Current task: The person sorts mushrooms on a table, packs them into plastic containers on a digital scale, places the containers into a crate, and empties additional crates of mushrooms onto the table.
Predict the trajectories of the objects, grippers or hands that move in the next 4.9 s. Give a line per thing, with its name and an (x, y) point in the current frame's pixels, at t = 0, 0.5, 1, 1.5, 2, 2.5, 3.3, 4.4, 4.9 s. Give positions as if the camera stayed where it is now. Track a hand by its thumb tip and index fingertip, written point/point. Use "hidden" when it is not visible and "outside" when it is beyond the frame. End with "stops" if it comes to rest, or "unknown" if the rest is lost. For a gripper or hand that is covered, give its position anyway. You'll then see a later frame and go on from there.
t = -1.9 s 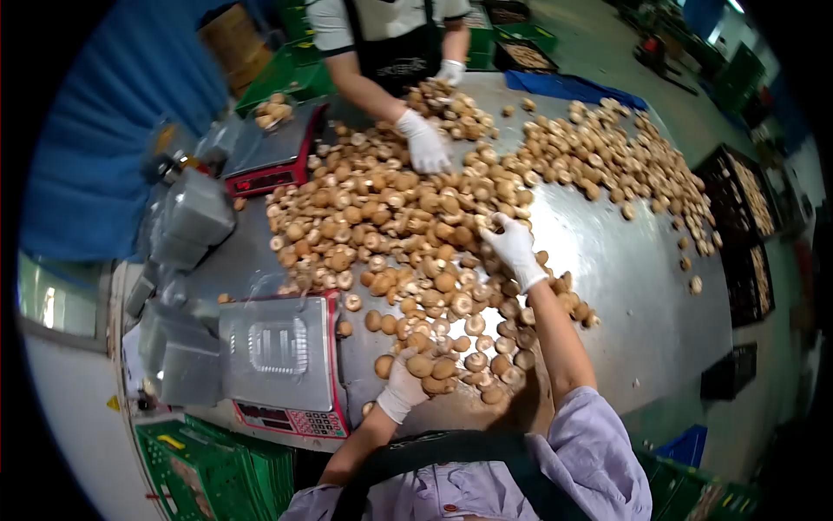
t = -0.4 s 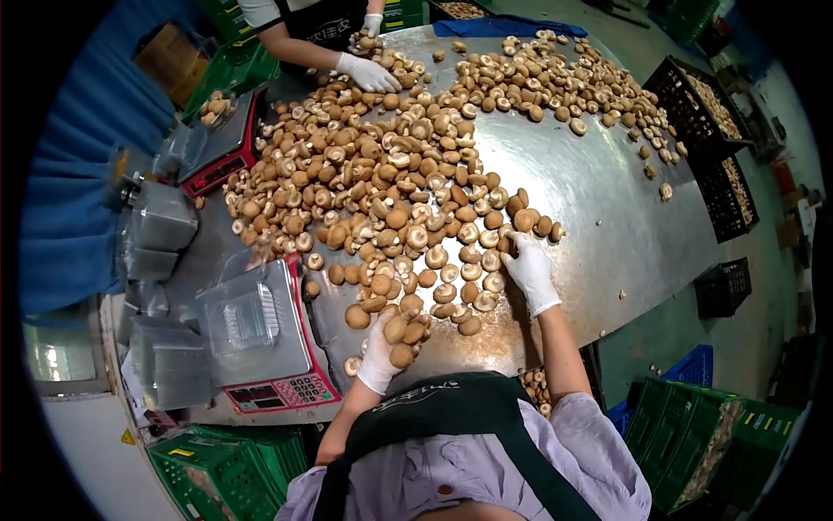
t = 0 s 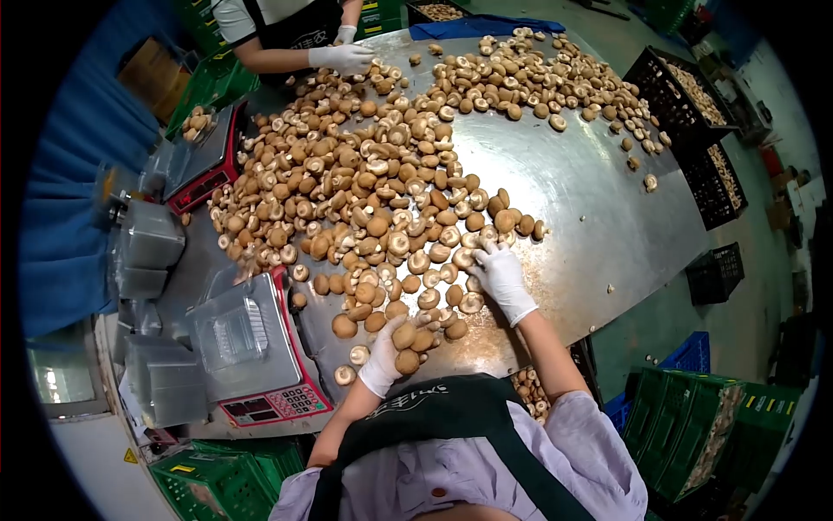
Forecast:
handful of brown mushrooms: (411, 345) (409, 347) (412, 348) (416, 348) (430, 341) (222, 352) (240, 323) stops
brown mushroom: hidden hidden hidden (480, 251) (439, 315) hidden hidden hidden hidden
small handful of brown mushrooms: hidden hidden hidden hidden hidden hidden hidden (348, 361) (393, 335)
left hand: (401, 315)/(428, 319) (399, 317)/(428, 315) (401, 320)/(431, 317) (404, 316)/(436, 305) (422, 318)/(443, 304) (212, 343)/(198, 325) (224, 349)/(221, 344) (331, 342)/(342, 335) (365, 313)/(401, 307)
right hand: (472, 266)/(474, 252) (477, 257)/(482, 237) (492, 208)/(493, 191) (473, 261)/(481, 245) (479, 254)/(466, 258) (476, 228)/(470, 223) (392, 246)/(394, 233) (397, 258)/(399, 251) (390, 312)/(380, 304)

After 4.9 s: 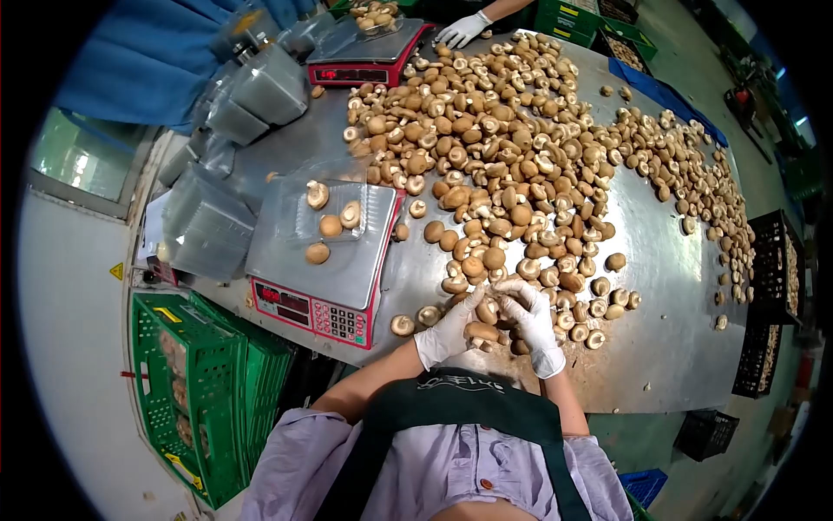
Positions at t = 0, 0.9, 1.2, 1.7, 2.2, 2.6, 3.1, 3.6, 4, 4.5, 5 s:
small handful of brown mushrooms: (484, 320) (308, 211) (306, 225) (289, 254) stops
left hand: (476, 287)/(504, 299) (309, 220)/(306, 199) (295, 230)/(294, 213) (401, 264)/(402, 247) (432, 256)/(430, 239) (448, 263)/(448, 256) (437, 306)/(435, 288) (450, 284)/(451, 266) (437, 295)/(436, 285) (426, 274)/(428, 253) (449, 260)/(456, 222)
right hand: (503, 301)/(497, 289) (347, 284)/(336, 278) (321, 280)/(319, 278) (544, 409)/(548, 399) (553, 377)/(555, 368) (464, 275)/(474, 250) (502, 306)/(508, 276) (465, 264)/(474, 227) (478, 315)/(479, 297) (495, 217)/(501, 203) (486, 241)/(488, 233)

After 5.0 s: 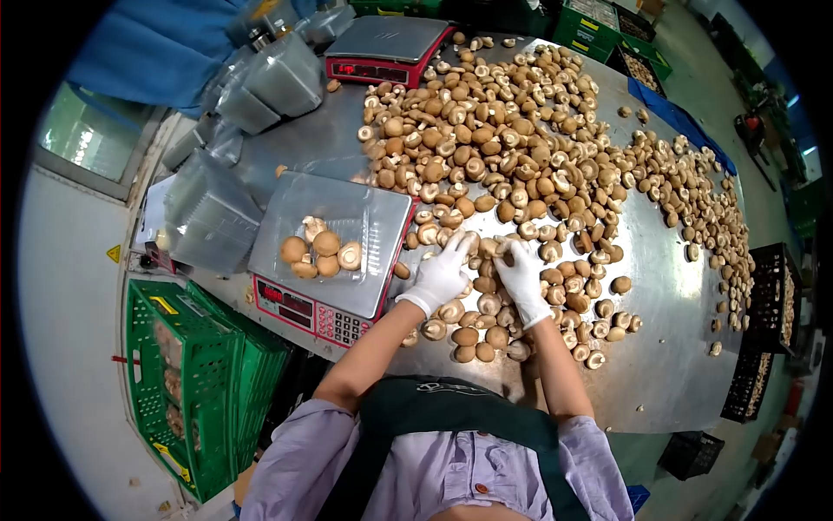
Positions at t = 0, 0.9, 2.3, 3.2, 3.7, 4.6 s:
handful of brown mushrooms: hidden (439, 322) (453, 338) (467, 339) (476, 324) (320, 239)
left hand: (460, 273)/(470, 236) (437, 321)/(458, 296) (448, 299)/(477, 313) (452, 304)/(498, 319) (448, 298)/(489, 304) (342, 238)/(319, 204)
right hand: (499, 257)/(502, 250) (551, 326)/(571, 306) (556, 303)/(580, 277) (564, 286)/(570, 267) (507, 353)/(514, 327) (540, 334)/(539, 325)

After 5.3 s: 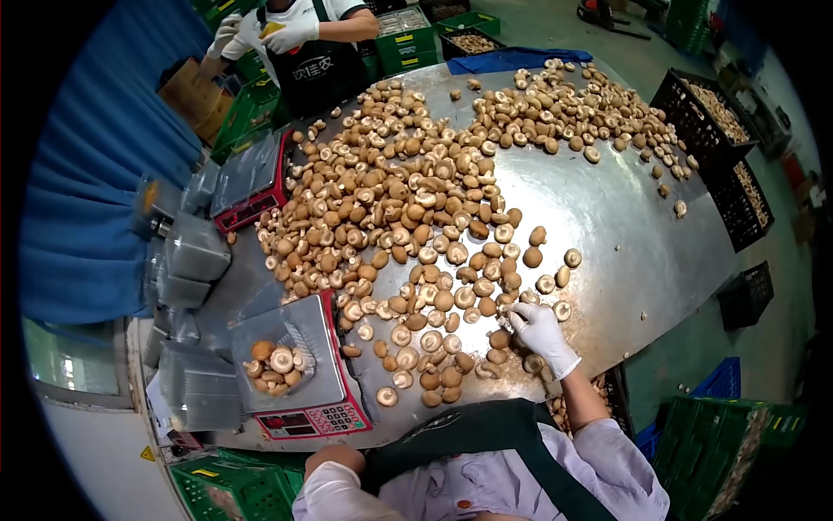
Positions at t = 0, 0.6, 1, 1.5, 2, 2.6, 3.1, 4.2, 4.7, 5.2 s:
brown mushroom: hidden (526, 336) (525, 337) (528, 315) (527, 307) (541, 214) hidden hidden hidden hidden
brown mushroom: hidden hidden hidden hidden hidden hidden hidden (556, 321) (676, 358) hidden
left hand: outside outside outside outside outside (378, 509)/(418, 499) (423, 332)/(432, 322) (454, 336)/(436, 302) (462, 342)/(447, 313) (464, 340)/(447, 314)
right hand: (510, 316)/(509, 309) (534, 307)/(532, 299) (523, 350)/(529, 336) (546, 308)/(529, 305) (546, 298)/(526, 293) (533, 208)/(526, 214) (453, 269)/(450, 265) (559, 289)/(547, 290) (684, 359)/(689, 356) (621, 248)/(625, 237)

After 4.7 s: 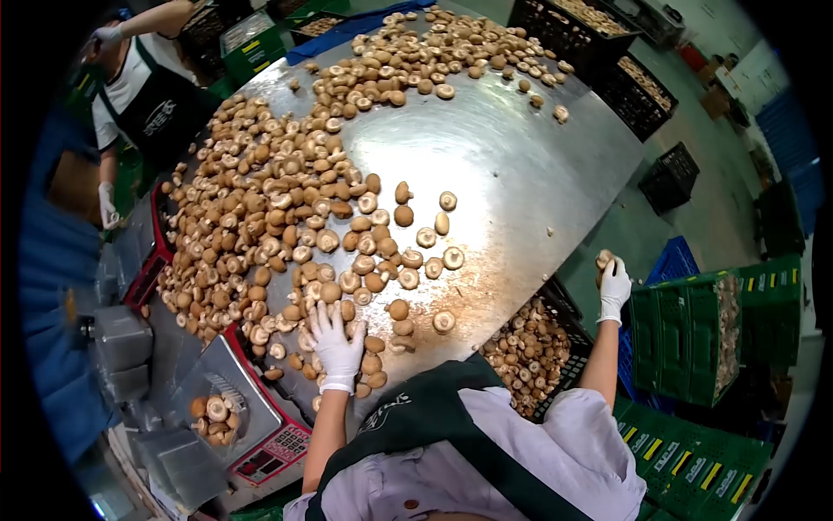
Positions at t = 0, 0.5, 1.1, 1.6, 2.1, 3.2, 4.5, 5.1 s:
brown mushroom: hidden hidden hidden hidden hidden (287, 273) (310, 353) hidden
left hand: (363, 326)/(337, 304) (363, 324)/(337, 305) (360, 321)/(334, 305) (353, 325)/(333, 312) (343, 332)/(329, 320) (293, 318)/(288, 303) (298, 338)/(295, 302) (281, 323)/(292, 305)
right hand: (614, 260)/(619, 255) (491, 173)/(493, 160) (275, 208)/(278, 183) (319, 281)/(313, 275) (278, 274)/(265, 248) (287, 252)/(279, 257) (278, 268)/(280, 251) (262, 234)/(264, 217)

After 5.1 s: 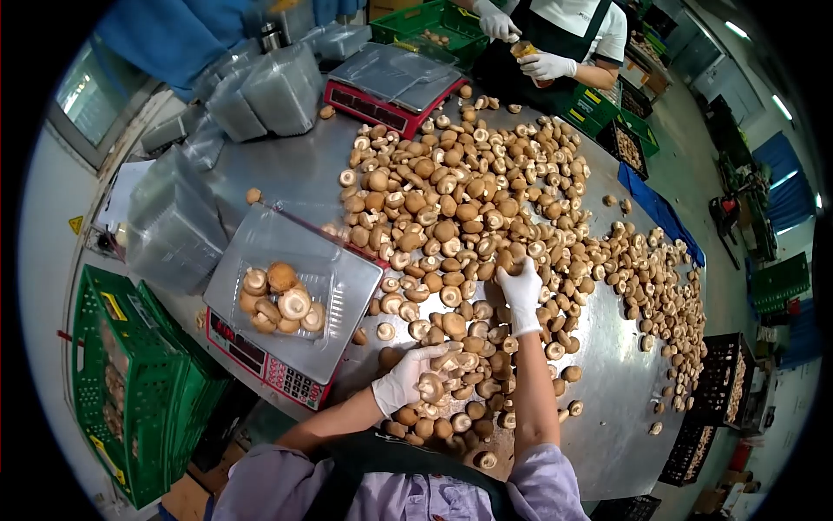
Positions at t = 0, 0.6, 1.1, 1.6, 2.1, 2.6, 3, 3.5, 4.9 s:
handful of brown mushrooms: (437, 379) (439, 388) (433, 379) (428, 356) (429, 359) (434, 386) (435, 404) (342, 352) (255, 291)
brown mushroom: hidden hidden hidden hidden (489, 223) (596, 446) outside hidden hidden
left hand: (440, 348)/(460, 349) (436, 349)/(458, 362) (425, 336)/(460, 349) (403, 320)/(445, 317) (410, 320)/(441, 328) (425, 347)/(456, 365) (438, 372)/(452, 392) (301, 321)/(352, 324) (153, 263)/(183, 252)
right hand: (500, 268)/(515, 262) (483, 254)/(495, 237) (491, 281)/(493, 266) (497, 303)/(505, 281) (487, 238)/(492, 215) (601, 449)/(601, 436) outside (582, 452)/(593, 444) (356, 362)/(360, 338)

